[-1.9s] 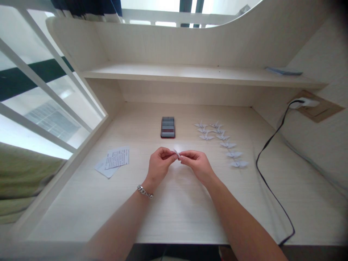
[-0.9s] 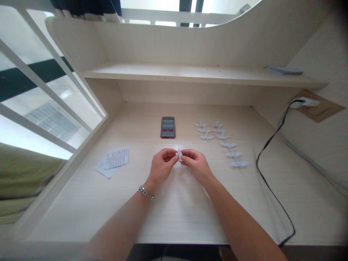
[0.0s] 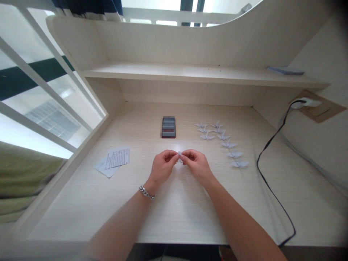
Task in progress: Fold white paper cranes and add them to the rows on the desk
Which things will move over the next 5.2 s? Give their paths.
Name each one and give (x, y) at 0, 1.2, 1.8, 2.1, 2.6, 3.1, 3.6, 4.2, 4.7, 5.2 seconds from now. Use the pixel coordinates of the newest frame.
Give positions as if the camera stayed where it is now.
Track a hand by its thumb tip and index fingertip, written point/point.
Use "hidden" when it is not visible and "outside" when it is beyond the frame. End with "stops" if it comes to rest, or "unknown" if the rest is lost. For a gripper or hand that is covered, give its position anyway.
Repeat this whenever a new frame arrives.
left hand: (180, 157)/(180, 157) (182, 161)/(180, 156) (179, 157)/(176, 153) (179, 156)/(179, 152) (181, 159)/(181, 154) (181, 161)/(181, 158) (181, 160)/(179, 156) (179, 156)/(174, 151) (178, 155)/(171, 153) (180, 157)/(174, 150)

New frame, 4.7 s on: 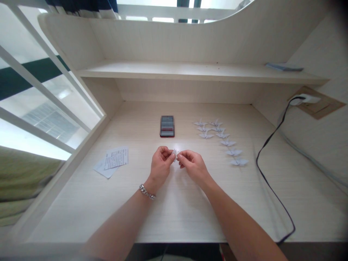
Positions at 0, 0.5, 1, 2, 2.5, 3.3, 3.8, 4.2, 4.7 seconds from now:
left hand: (177, 155)/(169, 152) (179, 156)/(173, 149) (179, 156)/(175, 154) (176, 152)/(173, 151) (178, 158)/(177, 153) (180, 158)/(178, 165) (176, 152)/(177, 161) stops
right hand: (178, 156)/(177, 159) (180, 156)/(180, 158) (181, 155)/(180, 157) (185, 151)/(187, 149) (181, 158)/(181, 161) (181, 158)/(184, 165) (185, 152)/(186, 159) (187, 151)/(187, 158) (193, 145)/(193, 158)

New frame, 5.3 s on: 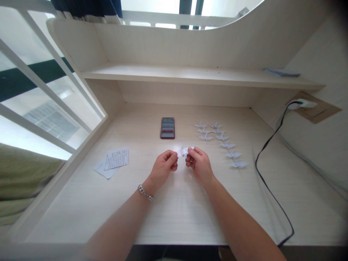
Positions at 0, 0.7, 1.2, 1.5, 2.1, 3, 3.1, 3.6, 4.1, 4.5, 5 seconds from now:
white paper crane: (183, 152) (185, 148) (180, 151) (178, 149) (179, 149) (208, 142) (207, 142) (207, 143) (208, 144) stops
left hand: (177, 154)/(176, 161) (177, 154)/(176, 158) (175, 153)/(175, 156) (173, 151)/(172, 156) (175, 152)/(175, 156) (177, 152)/(175, 157) (178, 153)/(175, 158) (178, 153)/(176, 158) (178, 154)/(176, 158) (178, 154)/(177, 159) (161, 158)/(161, 156)
right hand: (189, 149)/(189, 156) (190, 149)/(190, 153) (189, 149)/(188, 153) (193, 147)/(192, 152) (181, 156)/(181, 155) (211, 145)/(210, 146) (211, 145)/(210, 147) (211, 147)/(209, 147) (213, 148)/(211, 148) (210, 148)/(210, 150) (191, 154)/(193, 161)

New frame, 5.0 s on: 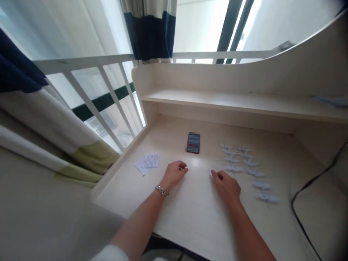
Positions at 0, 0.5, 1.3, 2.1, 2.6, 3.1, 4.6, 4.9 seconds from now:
white paper square with handwriting: (151, 161) (151, 160) (191, 179) (198, 192) (196, 192) (198, 188) stops
left hand: (187, 169)/(187, 167) (154, 159)/(145, 158) (190, 174)/(185, 171) (186, 195)/(192, 196) (188, 195)/(192, 196) (193, 193)/(194, 191) (192, 183)/(189, 177) (192, 183)/(189, 178)
right hand: (214, 173)/(215, 179) (215, 172)/(214, 177) (197, 174)/(193, 176) (209, 196)/(208, 189) (204, 201)/(199, 196) (207, 195)/(201, 190) (207, 187)/(208, 184) (206, 188)/(209, 184)

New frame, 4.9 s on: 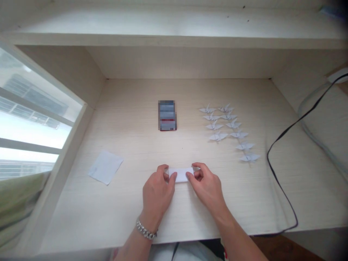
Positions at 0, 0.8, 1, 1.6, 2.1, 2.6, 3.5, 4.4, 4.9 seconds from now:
left hand: (174, 174)/(168, 167) (174, 174)/(168, 168) (173, 174)/(168, 168) (173, 174)/(168, 168) (173, 174)/(169, 173) (175, 175)/(173, 174) (178, 177)/(176, 173) (165, 190)/(169, 182) (173, 198)/(178, 184)
right hand: (191, 174)/(193, 166) (191, 174)/(192, 167) (191, 174)/(192, 168) (192, 174)/(194, 172) (192, 173)/(194, 174) (193, 174)/(190, 173) (185, 192)/(180, 179) (179, 201)/(176, 184) (181, 202)/(182, 182)

